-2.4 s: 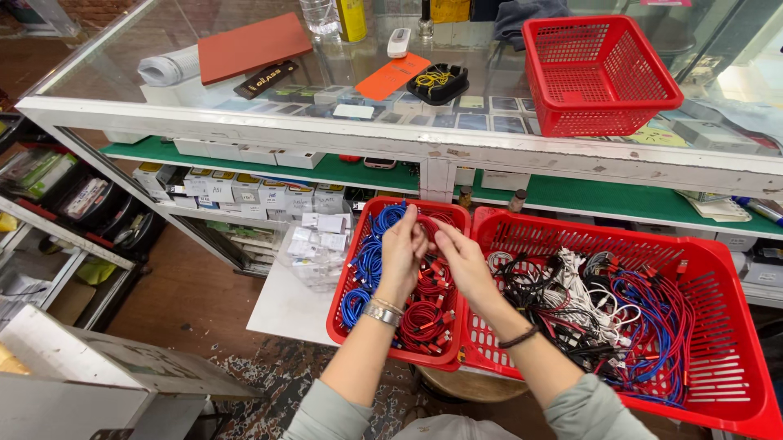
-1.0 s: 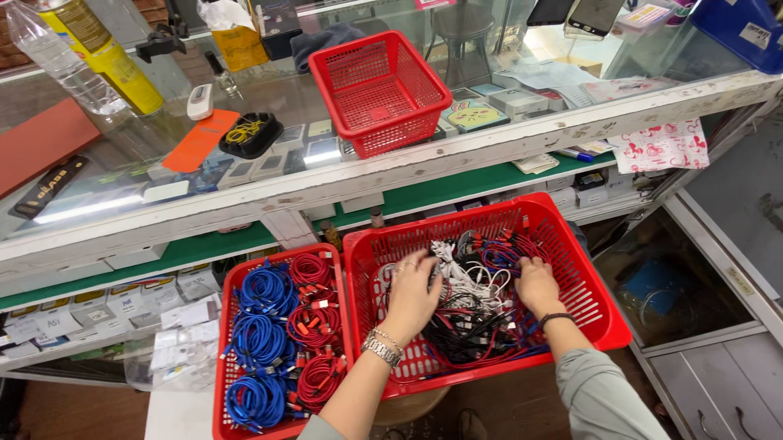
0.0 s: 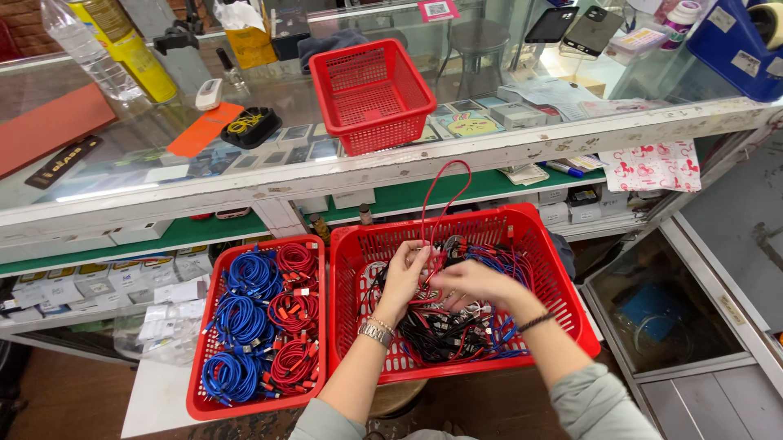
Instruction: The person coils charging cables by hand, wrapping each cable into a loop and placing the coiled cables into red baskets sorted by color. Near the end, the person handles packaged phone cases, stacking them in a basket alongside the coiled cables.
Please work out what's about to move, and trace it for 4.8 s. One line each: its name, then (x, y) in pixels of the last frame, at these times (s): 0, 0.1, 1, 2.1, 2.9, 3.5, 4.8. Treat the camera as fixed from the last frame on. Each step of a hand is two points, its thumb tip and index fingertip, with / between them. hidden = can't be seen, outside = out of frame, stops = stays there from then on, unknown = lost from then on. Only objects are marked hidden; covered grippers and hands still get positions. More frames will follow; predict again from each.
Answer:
red charging cable: (438, 226) (432, 231) (465, 234) (420, 218) (354, 239) (387, 257) (480, 247)
left hand: (427, 245)/(429, 242) (427, 256)/(418, 245) (301, 226)/(322, 225) (389, 240)/(404, 254) (329, 199)/(341, 200) (363, 265)/(368, 275) (311, 268)/(303, 288)
right hand: (437, 275)/(440, 290) (424, 293)/(421, 294) (607, 211)/(583, 210) (461, 190)/(456, 190) (395, 265)/(390, 276) (411, 237)/(408, 237) (624, 194)/(644, 172)

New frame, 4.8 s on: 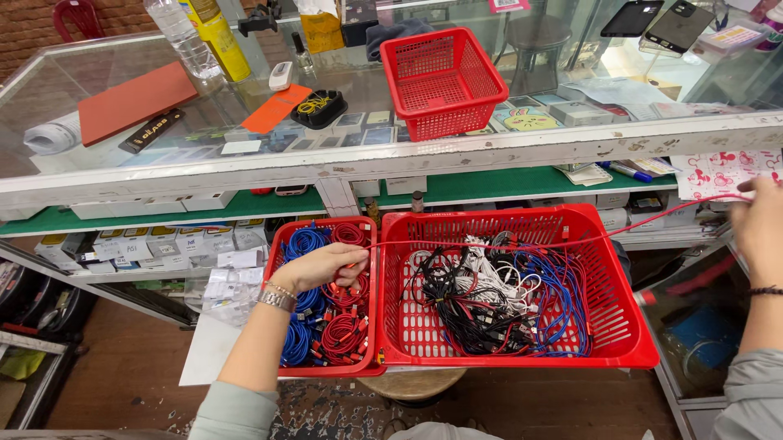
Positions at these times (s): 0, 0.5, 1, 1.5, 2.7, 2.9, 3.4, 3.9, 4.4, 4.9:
red charging cable: (538, 246) (398, 247) (409, 244) (408, 258) (344, 263) (355, 270) hidden hidden hidden hidden
blue charging cable: hidden hidden hidden hidden hidden hidden (554, 283) (548, 270) (480, 201) (465, 228)
left hand: (366, 249)/(357, 267) (386, 206)/(401, 213) (408, 214)/(422, 222) (415, 238)/(411, 248) (341, 260)/(337, 257) (354, 282)/(345, 251) (377, 266)/(367, 242) (534, 261)/(543, 221) (368, 194)/(380, 207) (430, 227)/(438, 247)
right hand: (705, 204)/(731, 182) (412, 285)/(404, 283) (431, 288)/(420, 292) (430, 280)/(422, 285) (352, 262)/(348, 254) (354, 264)/(352, 257) (555, 283)/(558, 285) (536, 252)/(530, 249) (642, 236)/(638, 229) (534, 247)/(537, 208)

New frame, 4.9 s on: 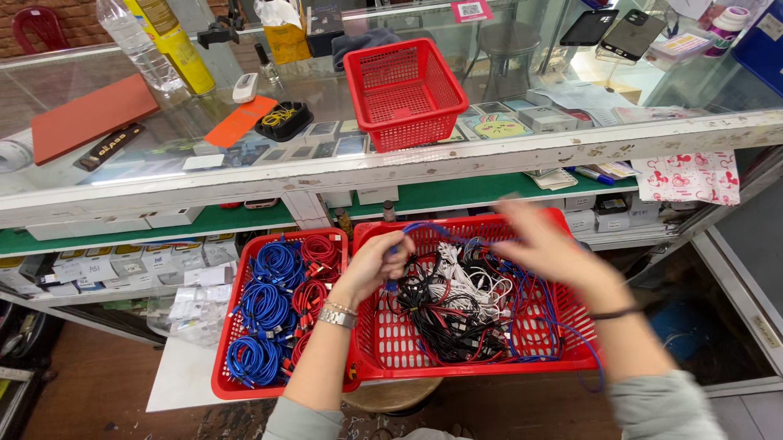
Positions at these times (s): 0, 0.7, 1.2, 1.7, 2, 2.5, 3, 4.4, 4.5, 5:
blue charging cable: (434, 232) (429, 242) (429, 257) (466, 199) (441, 259) (413, 264) (404, 238) (263, 284) (264, 288) (288, 297)
left hand: (400, 232)/(408, 252) (407, 249)/(417, 267) (422, 270)/(405, 264) (326, 212)/(316, 223) (382, 256)/(372, 278) (425, 252)/(428, 273) (415, 236)/(409, 243) (256, 246)/(270, 287) (245, 252)/(268, 283) (299, 307)/(279, 274)
right hand: (502, 248)/(503, 209) (457, 226)/(453, 224) (486, 258)/(482, 264) (613, 173)/(619, 176) (582, 284)/(589, 239) (436, 286)/(427, 287) (428, 267)/(423, 263) (258, 281)/(251, 263) (257, 281)/(247, 267) (288, 290)/(283, 276)

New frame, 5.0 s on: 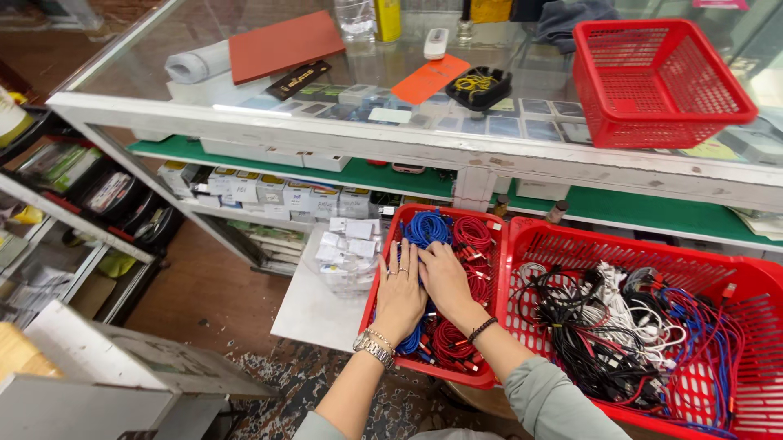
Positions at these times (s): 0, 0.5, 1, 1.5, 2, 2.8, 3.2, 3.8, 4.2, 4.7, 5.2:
red charging cable: hidden hidden (678, 308) (717, 249) outside (569, 257) (569, 256) (583, 254) (579, 251) (579, 248) (556, 237)
left hand: (424, 284)/(413, 246) (517, 274)/(504, 230) (621, 318)/(620, 272) (626, 289)/(612, 297) (592, 278)/(585, 291) (592, 226)/(604, 228) (572, 213)/(589, 212) (599, 258)/(592, 257) (599, 238)/(593, 242) (562, 213)/(575, 215) (569, 222)/(568, 221)
right hand: (418, 265)/(416, 249) (665, 288)/(665, 287) (662, 304)/(670, 298) outside outside (559, 325)/(544, 326) (595, 307)/(591, 306) (595, 311)/(579, 308) (578, 309)/(558, 308) (579, 288)/(571, 290) (571, 321)/(563, 315)

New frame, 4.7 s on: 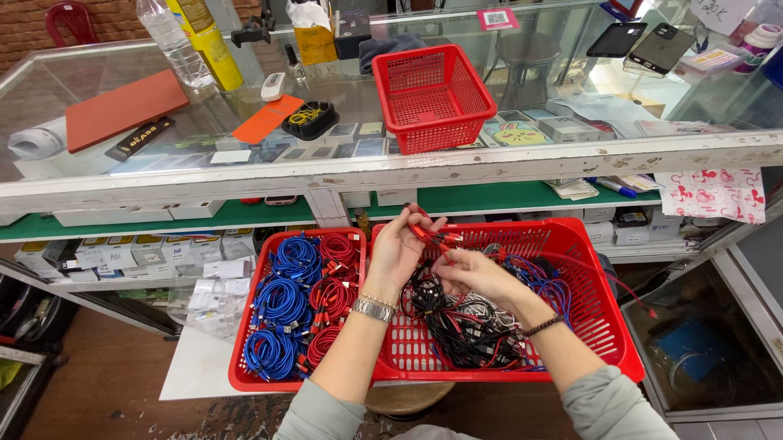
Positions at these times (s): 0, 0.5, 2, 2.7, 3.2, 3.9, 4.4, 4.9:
red charging cable: (428, 235) (409, 229) (373, 224) (318, 232) (316, 273) (346, 344) hidden hidden
blue charging cable: hidden hidden hidden hidden hidden hidden (535, 279) (523, 263)
left hand: (405, 208)/(415, 207) (413, 214)/(413, 214) (370, 217)/(377, 233) (311, 215)/(326, 218) (294, 255)/(303, 284) (341, 340)/(331, 306) (404, 301)/(398, 275) (516, 263)/(494, 226)
right hand: (438, 269)/(436, 273) (440, 299)/(433, 296) (457, 247)/(453, 243) (352, 308)/(344, 305) (332, 283)/(326, 270) (345, 326)/(341, 318) (519, 271)/(524, 256) (513, 240)/(509, 255)

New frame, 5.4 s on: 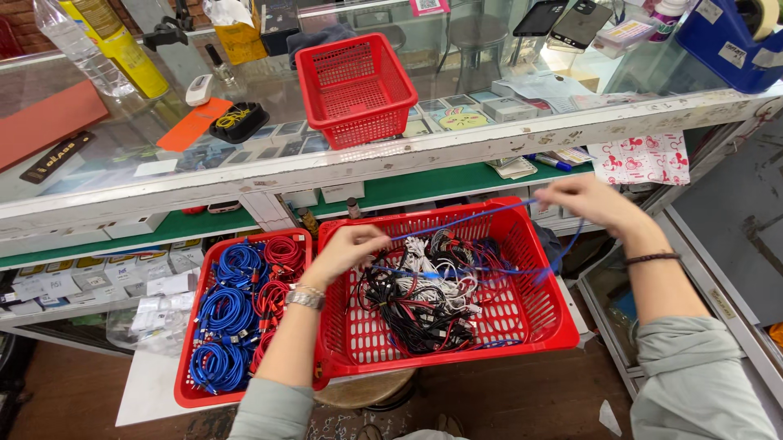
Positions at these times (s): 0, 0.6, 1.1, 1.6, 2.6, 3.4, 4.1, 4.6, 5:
blue charging cable: (477, 218) (422, 236) (384, 227) (372, 247) (371, 233) (303, 175) (327, 217) (339, 231) (357, 232)
left hand: (386, 240)/(389, 244) (396, 240)/(402, 255) (357, 230)/(371, 229) (355, 226)/(358, 249) (345, 243)/(354, 256) (306, 160)/(319, 155) (357, 215)/(359, 236) (368, 223)/(353, 230) (337, 211)/(350, 226)
right hand: (540, 196)/(541, 210) (447, 230)/(448, 238) (424, 208)/(418, 210) (397, 232)/(389, 228) (433, 223)/(433, 236) (361, 286)/(366, 308) (389, 283)/(386, 290) (374, 288)/(365, 291) (366, 281)/(360, 284)

